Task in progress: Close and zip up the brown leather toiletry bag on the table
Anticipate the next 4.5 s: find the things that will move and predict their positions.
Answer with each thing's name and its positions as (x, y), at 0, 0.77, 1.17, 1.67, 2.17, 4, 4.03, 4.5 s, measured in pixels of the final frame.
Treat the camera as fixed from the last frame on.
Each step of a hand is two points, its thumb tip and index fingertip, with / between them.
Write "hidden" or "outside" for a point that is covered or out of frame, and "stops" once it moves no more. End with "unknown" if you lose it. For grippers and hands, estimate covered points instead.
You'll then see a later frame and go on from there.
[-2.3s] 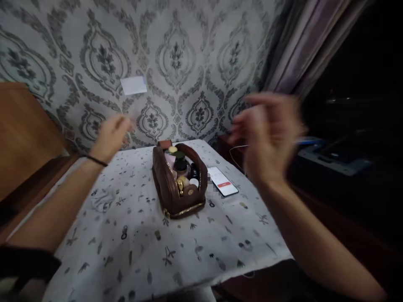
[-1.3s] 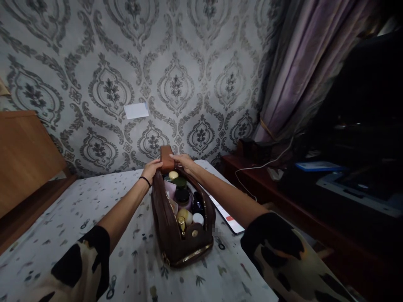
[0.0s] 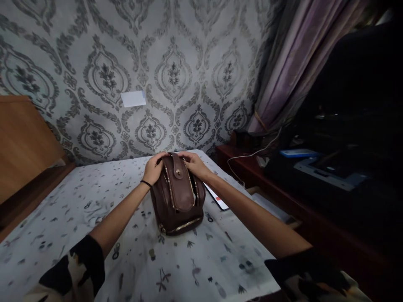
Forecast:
brown leather toiletry bag: (178, 195) (178, 194) (176, 197) (175, 198) (174, 198) (169, 196) stops
left hand: (165, 160)/(170, 156) (173, 185)/(173, 170) (156, 170)/(157, 162) unknown
right hand: (174, 161)/(174, 158) (185, 179)/(184, 170) (182, 196)/(187, 179) (186, 202)/(189, 184) stops

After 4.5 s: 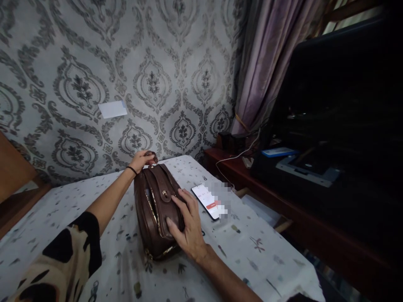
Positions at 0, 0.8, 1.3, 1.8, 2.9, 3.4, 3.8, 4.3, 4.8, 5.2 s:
left hand: (158, 155)/(154, 156) (142, 163)/(142, 169) (151, 161)/(148, 163) unknown
right hand: (171, 217)/(171, 197) (171, 217)/(171, 198) (171, 217)/(171, 199) (169, 216)/(170, 194) (153, 222)/(160, 194) (150, 228)/(157, 199) (152, 227)/(157, 199) (162, 223)/(165, 197) (165, 217)/(168, 195) (165, 217)/(168, 196)

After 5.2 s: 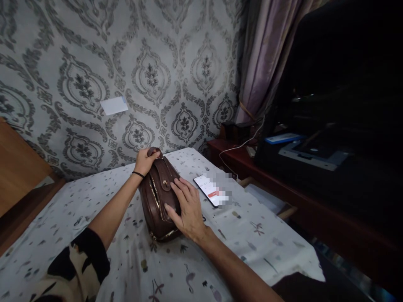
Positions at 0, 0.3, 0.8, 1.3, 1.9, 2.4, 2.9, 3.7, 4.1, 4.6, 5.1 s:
left hand: (160, 152)/(157, 157) (163, 155)/(159, 158) (149, 163)/(149, 159) (144, 163)/(144, 166) (156, 162)/(153, 163) (161, 154)/(159, 160) (167, 160)/(162, 166) (146, 170)/(141, 174) (153, 172)/(150, 176) (168, 163)/(163, 166) (168, 164)/(164, 168)
right hand: (167, 203)/(168, 184) (167, 203)/(169, 184) (169, 198)/(169, 182) (163, 207)/(167, 184) (165, 206)/(167, 184) (165, 204)/(169, 183) (166, 203)/(169, 183) (160, 212)/(160, 194) (160, 213)/(162, 192) (165, 207)/(168, 189) (165, 207)/(168, 189)

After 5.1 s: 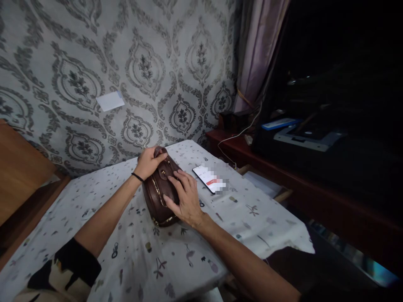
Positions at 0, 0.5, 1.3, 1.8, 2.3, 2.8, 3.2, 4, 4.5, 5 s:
left hand: (167, 155)/(163, 158) (156, 165)/(150, 164) (152, 173)/(147, 178) (167, 161)/(165, 159) (169, 160)/(164, 164) (163, 167)/(161, 164) (152, 173)/(147, 178) (156, 184)/(150, 191) (156, 183)/(153, 187) (171, 167)/(169, 170)
right hand: (165, 194)/(167, 178) (162, 200)/(161, 182) (162, 199)/(160, 183) (172, 189)/(172, 172) (173, 188)/(170, 174) (166, 195)/(167, 180) (161, 201)/(163, 184) (162, 200)/(162, 184) (164, 204)/(167, 183) (174, 201)/(175, 186)

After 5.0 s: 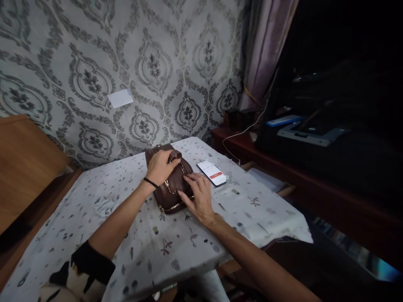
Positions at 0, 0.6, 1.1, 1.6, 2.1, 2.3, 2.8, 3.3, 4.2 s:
left hand: (178, 159)/(176, 162) (183, 165)/(179, 169) (163, 170)/(161, 174) (164, 171)/(161, 175) (165, 179)/(163, 184) (166, 185)/(166, 189) (174, 177)/(178, 164) (181, 167)/(180, 171) (184, 174)/(183, 178)
right hand: (180, 190)/(182, 176) (179, 190)/(182, 175) (177, 194)/(176, 180) (177, 192)/(175, 182) (176, 191)/(176, 180) (175, 190)/(177, 179) (183, 190)/(190, 173) (181, 187)/(192, 169) (181, 187)/(191, 169)

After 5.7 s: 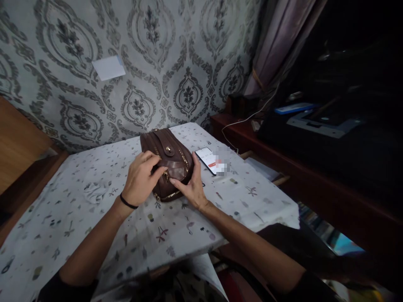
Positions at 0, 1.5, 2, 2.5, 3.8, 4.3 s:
left hand: (163, 164)/(160, 170) (165, 167)/(156, 176) (167, 170)/(160, 179) (168, 176)/(163, 183) (182, 171)/(187, 162) (187, 159)/(185, 161)

